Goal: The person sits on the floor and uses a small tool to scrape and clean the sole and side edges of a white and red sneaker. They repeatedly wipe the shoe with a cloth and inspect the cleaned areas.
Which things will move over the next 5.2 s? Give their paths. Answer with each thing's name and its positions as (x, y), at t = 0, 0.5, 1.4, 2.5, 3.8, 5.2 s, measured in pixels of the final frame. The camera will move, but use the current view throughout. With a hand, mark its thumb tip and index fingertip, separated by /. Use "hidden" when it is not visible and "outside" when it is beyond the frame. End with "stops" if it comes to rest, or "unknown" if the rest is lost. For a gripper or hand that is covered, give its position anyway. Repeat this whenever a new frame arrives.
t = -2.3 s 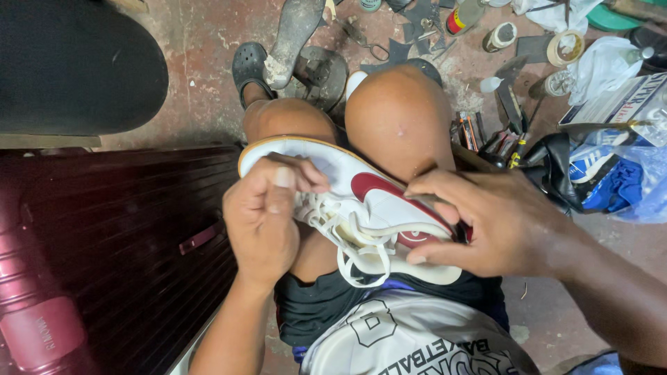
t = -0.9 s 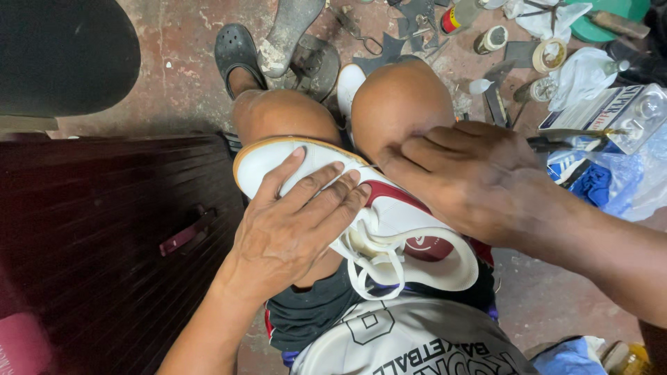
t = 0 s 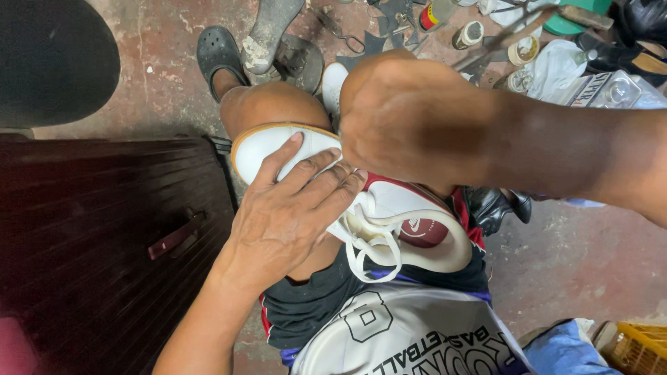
metal scissor-blade scraping tool: (502, 42) (452, 38) (466, 22) (473, 32) (518, 52) (478, 49)
left hand: (333, 209)/(357, 175) (332, 209)/(356, 178) (338, 211)/(363, 180) (337, 210)/(366, 177) (335, 223)/(372, 179) (339, 224)/(373, 182)
right hand: (394, 155)/(402, 161) (398, 136)/(396, 136) (364, 160)/(377, 169) (394, 128)/(402, 131) (407, 133)/(417, 135) (416, 138)/(419, 141)

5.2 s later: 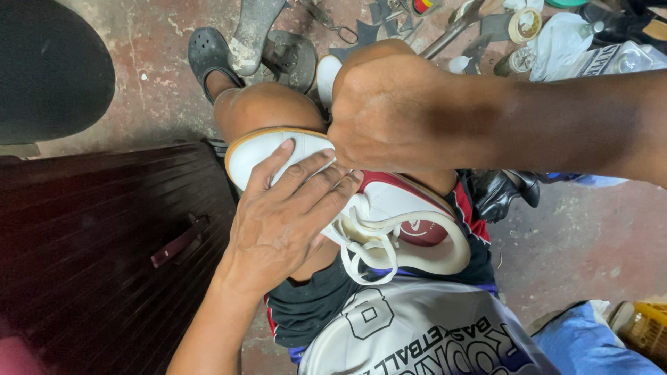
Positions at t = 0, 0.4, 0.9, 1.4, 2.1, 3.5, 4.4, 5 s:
white and red sneaker: (352, 203) (351, 203) (352, 201) (351, 206) (348, 204) (323, 217) (302, 221) (305, 219)
metal scissor-blade scraping tool: (450, 33) (457, 32) (434, 39) (437, 24) (396, 117) hidden (379, 205) (379, 205)
left hand: (327, 222)/(356, 178) (326, 221)/(355, 176) (325, 224)/(355, 178) (326, 224)/(356, 179) (326, 239)/(351, 180) (346, 218)/(216, 136) (323, 226)/(210, 162) (327, 220)/(222, 150)
right hand: (397, 129)/(400, 133) (391, 122)/(398, 126) (376, 127)/(392, 131) (388, 121)/(396, 126) (410, 142)/(420, 120) (379, 255)/(348, 215) (345, 204)/(349, 203) (345, 201)/(353, 204)

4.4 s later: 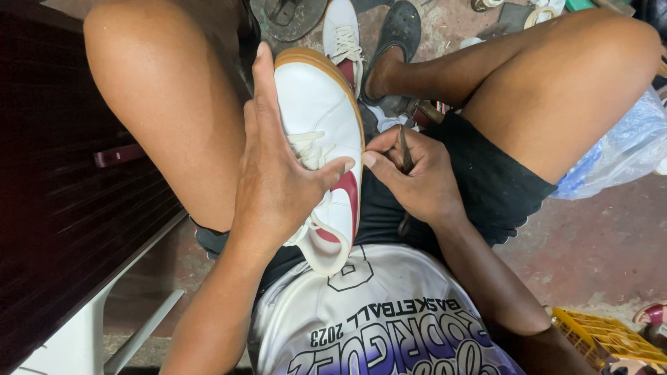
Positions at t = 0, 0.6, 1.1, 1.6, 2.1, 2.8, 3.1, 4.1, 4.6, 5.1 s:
white and red sneaker: (323, 156) (326, 156) (329, 159) (326, 172) (331, 174) (328, 169) (330, 167) (330, 168) stops
metal scissor-blade scraping tool: (405, 167) (404, 167) (402, 165) (399, 167) (402, 177) (399, 162) (399, 155) (436, 148) stops
left hand: (345, 168)/(253, 43) (352, 162)/(270, 35) (354, 170)/(282, 39) (354, 154)/(288, 32) (357, 154)/(305, 39) (357, 149)/(309, 31) (352, 142)/(298, 30) (344, 133)/(297, 31) (341, 136)/(302, 34) (345, 133)/(308, 34)
right hand: (369, 155)/(373, 156) (370, 153)/(377, 159) (373, 148)/(367, 144) (369, 153)/(362, 152) (372, 141)/(368, 140) (371, 139)/(362, 139) (392, 143)/(389, 145) (397, 146)/(390, 115) (384, 136)/(375, 109) (385, 140)/(375, 114)

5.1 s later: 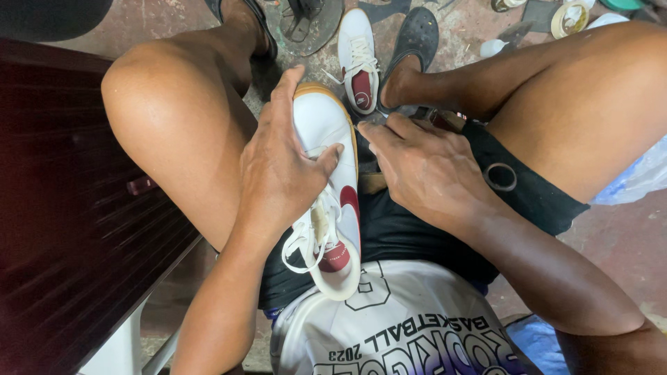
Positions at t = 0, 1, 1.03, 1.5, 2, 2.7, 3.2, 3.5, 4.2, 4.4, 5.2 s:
metal scissor-blade scraping tool: (429, 153) (426, 157) (426, 158) (425, 158) (424, 161) (421, 158) (421, 162) (422, 158) (420, 162) stops
left hand: (340, 149)/(295, 60) (338, 153)/(293, 68) (338, 153)/(294, 68) (340, 153)/(301, 69) (340, 150)/(295, 68) (339, 157)/(300, 76) stops
right hand: (380, 153)/(369, 128) (389, 165)/(363, 125) (388, 164)/(362, 125) (390, 165)/(365, 121) (391, 167)/(365, 126) (388, 161)/(364, 119) (390, 164)/(365, 119) (386, 159)/(364, 119) (387, 171)/(365, 130) (387, 170)/(364, 128) (383, 165)/(364, 119)

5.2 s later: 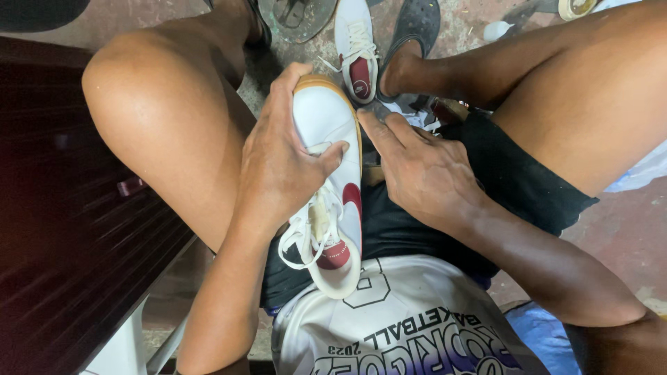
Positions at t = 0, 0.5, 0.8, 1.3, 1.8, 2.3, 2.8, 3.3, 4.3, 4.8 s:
metal scissor-blade scraping tool: (422, 152) (424, 151) (423, 151) (421, 150) (421, 153) (420, 150) (419, 150) (421, 153) (425, 159) (428, 173)
right hand: (387, 156)/(366, 107) (387, 155)/(366, 112) (387, 159)/(367, 115) (387, 155)/(368, 109) (389, 161)/(367, 115) (388, 152)/(368, 110) (388, 155)/(368, 113) (385, 158)/(368, 118) (386, 162)/(372, 119) (388, 174)/(370, 138)

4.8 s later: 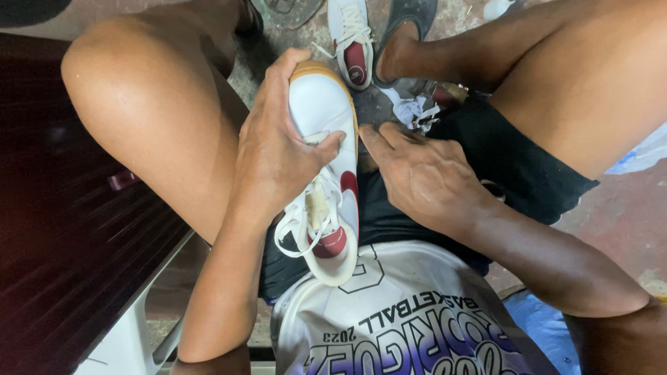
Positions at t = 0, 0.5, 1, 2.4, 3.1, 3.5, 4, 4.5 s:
white and red sneaker: (327, 172) (320, 174) (325, 173) (303, 124) (285, 87) (266, 62) (319, 50) (348, 38)
metal scissor-blade scraping tool: (425, 162) (425, 172) (419, 142) (580, 119) hidden hidden hidden hidden
left hand: (341, 138)/(297, 49) (337, 141)/(290, 48) (339, 151)/(280, 30) (309, 85)/outside (295, 74)/(267, 13) (301, 71)/(271, 23) (326, 34)/outside (357, 17)/outside
right hand: (385, 165)/(365, 128) (398, 179)/(371, 142) (380, 153)/(382, 135) (612, 78)/(581, 68) (460, 8)/(460, 13) (482, 26)/(484, 24) (465, 94)/(469, 91) (443, 76)/(449, 77)

